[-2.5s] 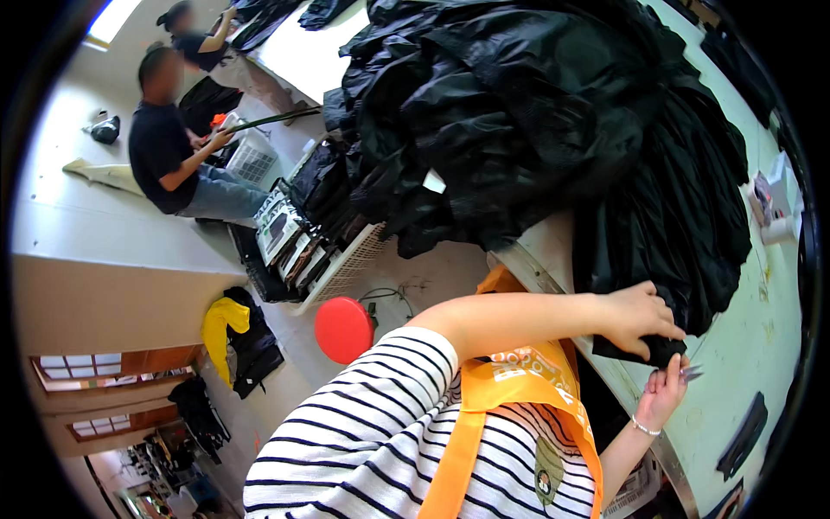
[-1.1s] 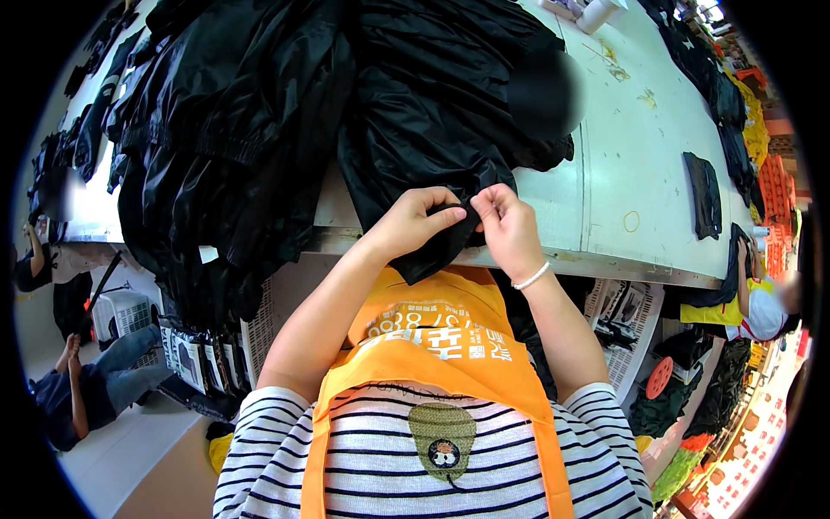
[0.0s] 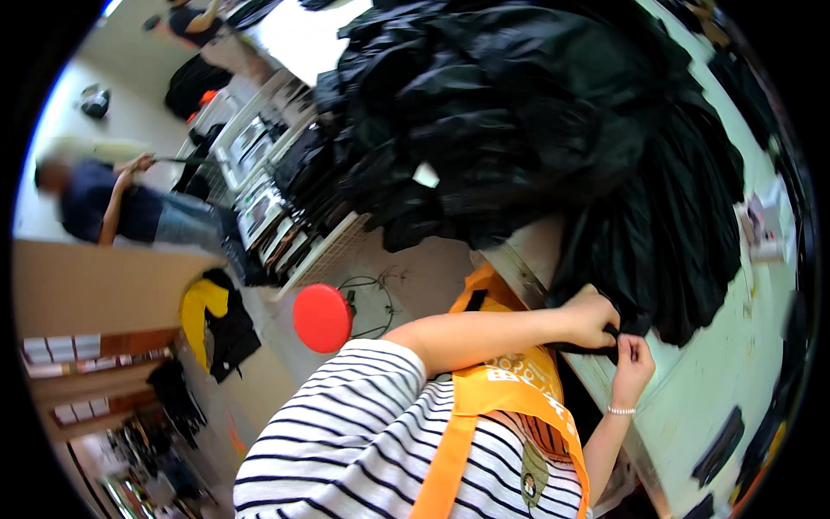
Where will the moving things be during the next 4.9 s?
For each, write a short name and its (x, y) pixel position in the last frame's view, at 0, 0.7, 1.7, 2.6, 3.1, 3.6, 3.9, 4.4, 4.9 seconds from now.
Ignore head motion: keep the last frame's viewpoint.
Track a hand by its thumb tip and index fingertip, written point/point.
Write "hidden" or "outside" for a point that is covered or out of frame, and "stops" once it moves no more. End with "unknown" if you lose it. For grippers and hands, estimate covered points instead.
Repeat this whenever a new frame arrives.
small thread snips: hidden (619, 352) (615, 362) (618, 355) (618, 355) (614, 354) (617, 353) (616, 357) (646, 364)
black nylon garment: (603, 279) (623, 278) (623, 281) (625, 281) (625, 281) (624, 281) (625, 280) (637, 288) (637, 300)
left hand: (610, 344)/(610, 332) (596, 336)/(598, 322) (595, 333)/(600, 321) (593, 337)/(599, 325) (595, 340)/(598, 329) (594, 343)/(598, 330) (588, 341)/(596, 332) (598, 333)/(611, 314) (595, 316)/(602, 323)
right hand: (622, 338)/(623, 343) (616, 344)/(622, 345) (613, 362)/(613, 365) (612, 356)/(619, 359) (608, 356)/(619, 356) (608, 352)/(614, 352) (608, 341)/(610, 341) (604, 336)/(612, 332) (639, 349)/(640, 343)

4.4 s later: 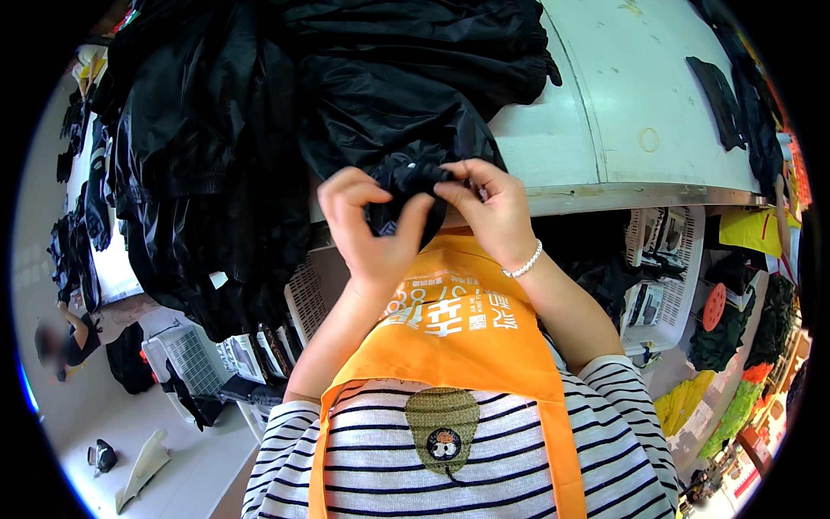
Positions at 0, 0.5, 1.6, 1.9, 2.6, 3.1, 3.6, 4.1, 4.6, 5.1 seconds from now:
small thread snips: (475, 189) (493, 165) (517, 136) (505, 154) (465, 158) (463, 164) (442, 173) (428, 179) (418, 183) (435, 180)
black nylon garment: (396, 130) (399, 142) (406, 116) (401, 115) (401, 112) (399, 115) (300, 178) (284, 189) (255, 198) hidden
black nylon garment: hidden hidden hidden hidden hidden hidden hidden (372, 148) (342, 151) (358, 154)
left hand: (419, 204)/(385, 190) (388, 203)/(409, 194) (433, 171)/(434, 163) (427, 171)/(430, 162) (431, 174)/(432, 165) (435, 183)/(438, 173) (190, 305)/(194, 299) (196, 172)/(198, 151) (287, 215)/(285, 210) (336, 181)/(340, 156)
right hand: (435, 194)/(441, 180) (466, 165)/(456, 163) (480, 141)/(470, 144) (465, 144)/(475, 131) (453, 169)/(465, 160) (449, 178)/(458, 164) (427, 211)/(449, 126) (273, 260)/(271, 233) (404, 189)/(426, 178) (389, 177)/(397, 174)

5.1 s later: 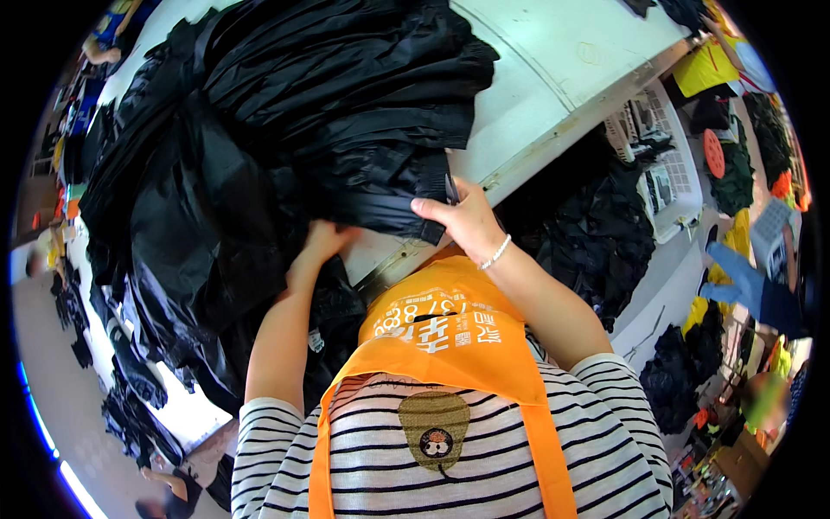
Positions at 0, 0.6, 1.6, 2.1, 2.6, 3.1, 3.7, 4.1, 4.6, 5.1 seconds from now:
small thread snips: (451, 188) hidden (428, 169) (400, 192) (376, 212) (389, 201) (405, 188) (416, 179) (390, 165) hidden
black nylon garment: (383, 201) (382, 193) (353, 200) (362, 212) (364, 212) (368, 201) (354, 163) (341, 176) (368, 196) (468, 133)
left hand: (352, 236)/(341, 213) (407, 225)/(394, 214) (328, 223)/(349, 206) (371, 227)/(383, 216) (355, 144)/(344, 101) (345, 144)/(337, 106) (321, 151)/(317, 123) (325, 150)/(326, 119) (301, 159)/(322, 114) (279, 144)/(295, 105)
right hand: (414, 206)/(417, 200) (441, 236)/(449, 227) (405, 170)/(406, 166) (395, 171)/(395, 188) (362, 218)/(367, 197) (392, 182)/(397, 155) (503, 152)/(516, 139) (390, 204)/(404, 193) (366, 190)/(366, 193) (480, 185)/(469, 176)

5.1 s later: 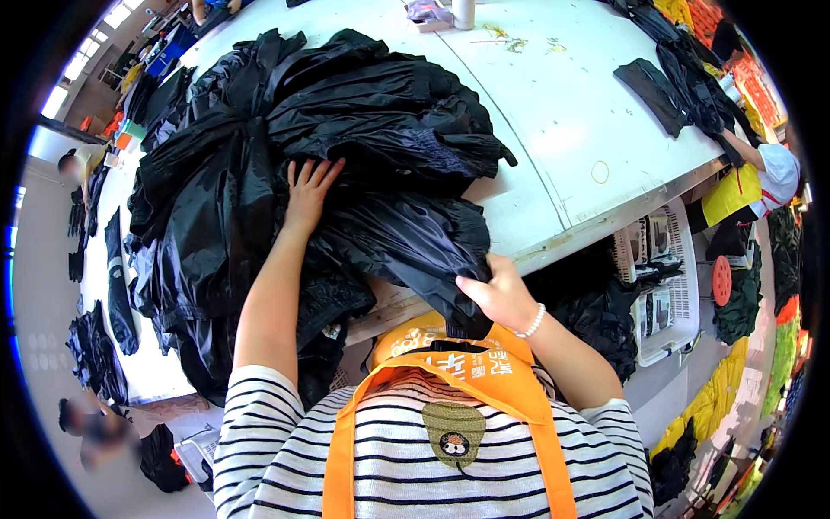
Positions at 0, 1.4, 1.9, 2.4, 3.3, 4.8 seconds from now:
small thread snips: hidden (484, 304) (484, 276) (472, 271) (453, 270) (444, 268)
black nylon garment: (409, 244) (411, 272) (403, 262) (397, 261) (393, 258) (390, 256)
left hand: (319, 186)/(342, 159) (431, 311)/(425, 292) (434, 290)/(439, 272) (435, 283)/(436, 274) (437, 273)/(440, 265) (439, 277)/(440, 270)
right hand: (456, 277)/(451, 267) (460, 294)/(459, 309) (462, 267)/(460, 287) (445, 270)/(451, 275) (450, 276)/(456, 269) (441, 276)/(446, 267)

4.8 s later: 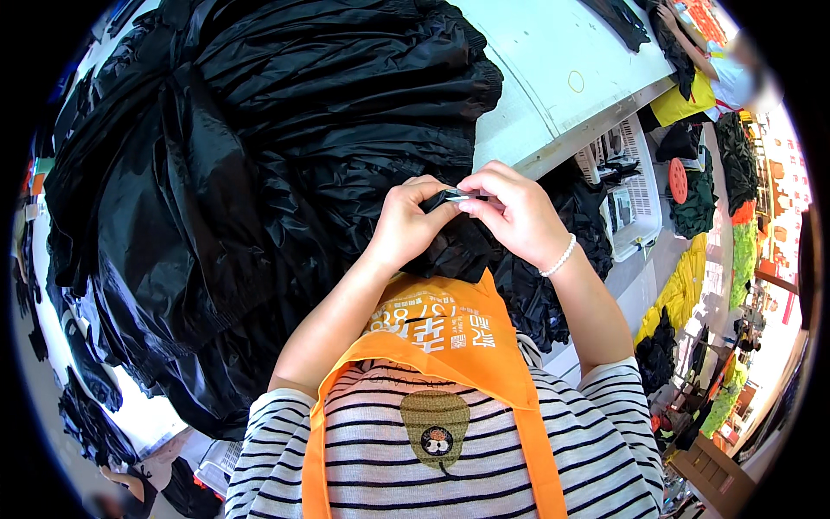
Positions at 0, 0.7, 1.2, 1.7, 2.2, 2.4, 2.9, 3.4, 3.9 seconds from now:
small thread snips: (469, 196) (480, 213) (487, 225) (475, 231) (486, 219) (490, 214) (523, 201) (505, 185) hidden
black nylon garment: (389, 195) (389, 194) (399, 194) (397, 200) (408, 199) (406, 200) (405, 203) (399, 202) (397, 202)
left hand: (457, 207)/(454, 199) (457, 207)/(457, 197) (441, 228)/(440, 204) (420, 234)/(434, 218) (442, 233)/(447, 217) (442, 232)/(445, 217) (436, 209)/(441, 197) (430, 204)/(437, 195) (426, 200)/(433, 193)
right hand: (468, 206)/(471, 194) (478, 186)/(476, 179) (452, 228)/(456, 204) (443, 232)/(446, 211) (449, 222)/(455, 206) (452, 220)/(453, 211) (494, 188)/(483, 192) (477, 176)/(467, 178) (480, 193)/(480, 187)

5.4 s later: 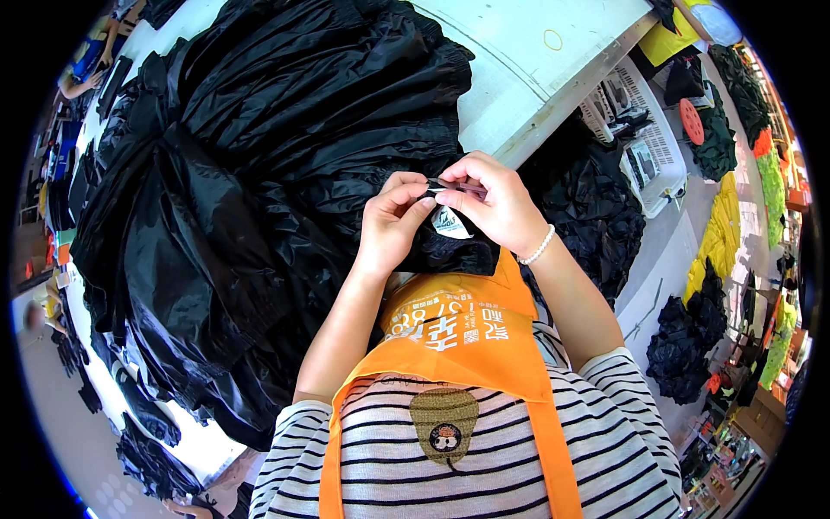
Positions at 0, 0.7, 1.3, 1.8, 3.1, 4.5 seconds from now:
small thread snips: (454, 187) (476, 181) (490, 173) hidden hidden (473, 166)
black nylon garment: (389, 201) (390, 202) (388, 203) (392, 206) (355, 259) (325, 278)
black nylon garment: hidden hidden hidden hidden (370, 173) (405, 226)
left hand: (432, 203)/(434, 194) (432, 204)/(434, 195) (424, 198)/(428, 191) (433, 243)/(433, 238) (396, 308)/(375, 305) (396, 261)/(359, 264)
right hand: (442, 198)/(448, 184) (445, 177)/(449, 177) (463, 171)/(470, 170) (481, 169)/(479, 169) (448, 211)/(455, 208) (439, 163)/(448, 183)

